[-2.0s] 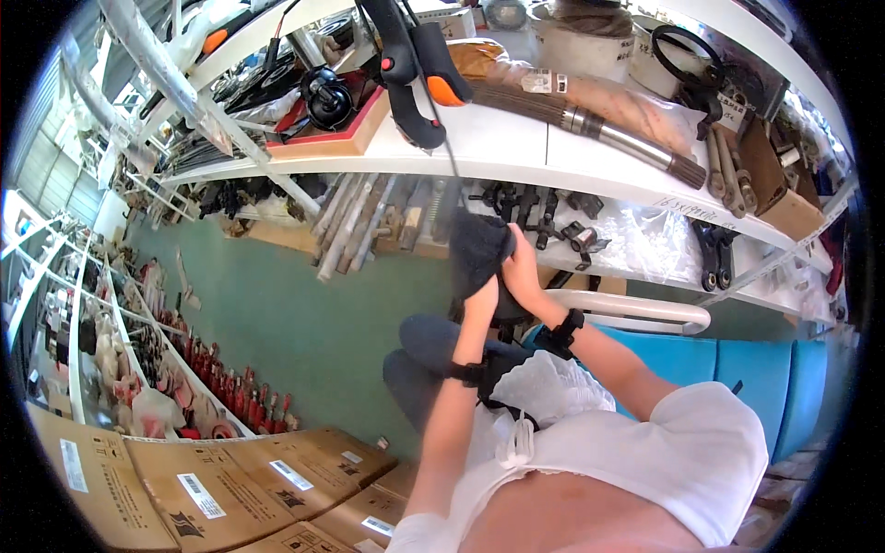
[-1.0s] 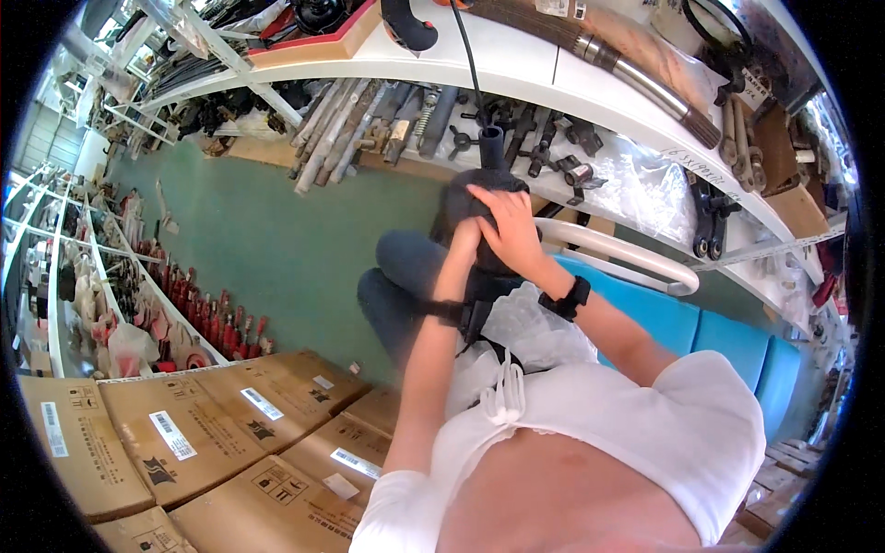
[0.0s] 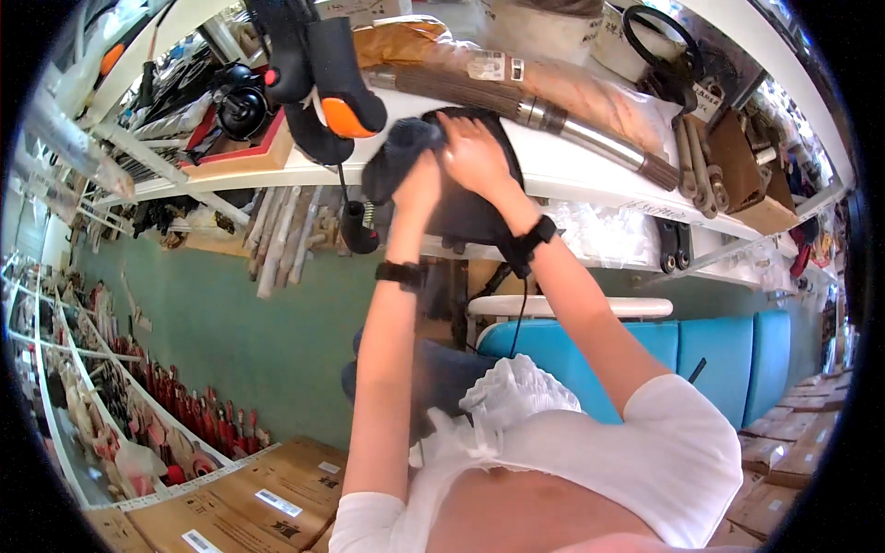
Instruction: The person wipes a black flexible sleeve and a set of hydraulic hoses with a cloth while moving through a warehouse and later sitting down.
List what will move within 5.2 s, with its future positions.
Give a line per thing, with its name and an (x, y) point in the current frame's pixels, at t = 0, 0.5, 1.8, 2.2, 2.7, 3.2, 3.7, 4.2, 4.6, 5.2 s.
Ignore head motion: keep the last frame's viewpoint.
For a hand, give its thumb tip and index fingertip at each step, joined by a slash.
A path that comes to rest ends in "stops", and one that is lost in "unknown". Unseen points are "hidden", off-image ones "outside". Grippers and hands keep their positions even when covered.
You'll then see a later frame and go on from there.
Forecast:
dark gray cloth: (449, 180) (448, 154) (391, 159) (333, 109) (382, 152) (374, 159) (343, 154) (363, 156) (371, 170) (371, 185)
black control handle with orange cap: (344, 83) (344, 83) (344, 83) (344, 83) (344, 83) (368, 64) stops
left hand: (431, 160)/(428, 154) (438, 174)/(421, 157) (332, 208)/(315, 174) (291, 91)/(270, 68) (342, 164)/(340, 141) (300, 128)/(261, 109) (345, 96)/(329, 87) (335, 93)/(333, 88) (355, 124)/(339, 99) (311, 172)/(319, 152)
right hand: (449, 147)/(446, 117) (441, 128)/(433, 104) (492, 51)/(493, 9) (350, 69)/(363, 44) (399, 126)/(394, 110) (452, 130)/(425, 109) (434, 156)/(414, 149) unknown

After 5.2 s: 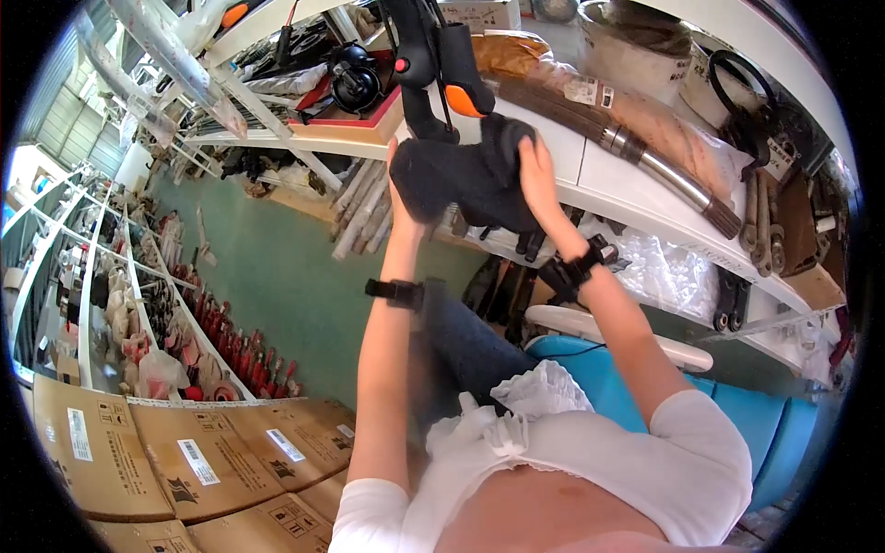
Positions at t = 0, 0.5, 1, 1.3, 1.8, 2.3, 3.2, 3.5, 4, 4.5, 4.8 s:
dark gray cloth: (463, 177) (452, 181) (448, 184) (490, 196) (497, 137) (488, 145) (522, 204) (489, 187) (527, 206) (517, 207) (506, 216)
black control handle with orange cap: (462, 72) (462, 72) (462, 72) (462, 72) (461, 77) (460, 79) (474, 86) stops
left hand: (411, 153)/(421, 138) (450, 171)/(440, 146) (422, 157)/(437, 143) (442, 190)/(406, 171) (481, 143)/(448, 117) (460, 151)/(444, 118) (512, 239)/(502, 220) (505, 220)/(486, 204) (529, 246)/(516, 238) (496, 268)/(490, 264) (466, 252)/(442, 234)
right hand: (521, 140)/(517, 126) (484, 152)/(469, 130) (478, 166)/(466, 138) (561, 166)/(548, 168) (525, 90)/(508, 85) (518, 97)/(502, 98) (500, 143)/(507, 134) (452, 129)/(444, 104) (509, 164)/(514, 155) (525, 191)/(517, 159) (525, 217)/(514, 193)

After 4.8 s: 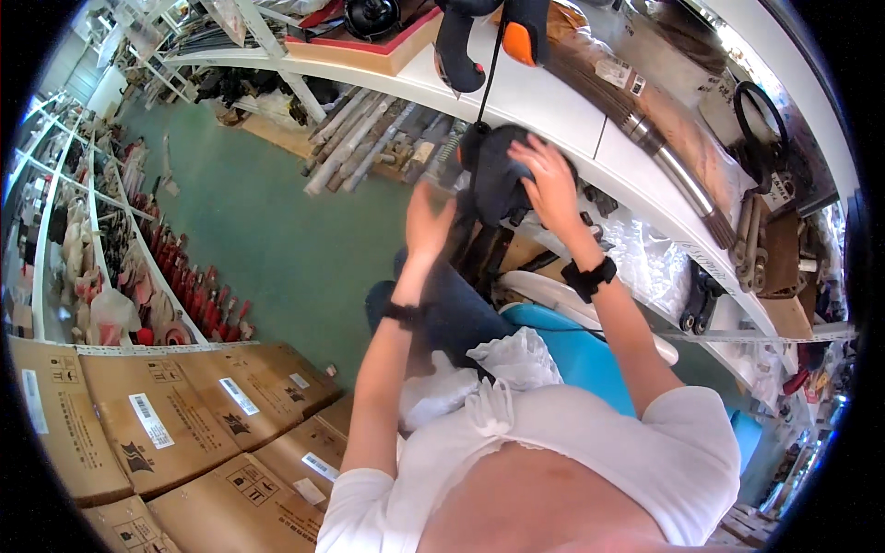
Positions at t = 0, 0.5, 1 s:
dark gray cloth: (503, 174) (559, 208) (516, 235)
black control handle on long cable: (473, 147) (512, 172) (515, 196)
left hand: (450, 204)/(427, 182) (515, 180)/(509, 167) (512, 205)/(506, 190)
right hand: (523, 179)/(516, 152) (598, 193)/(590, 183) (528, 198)/(528, 190)

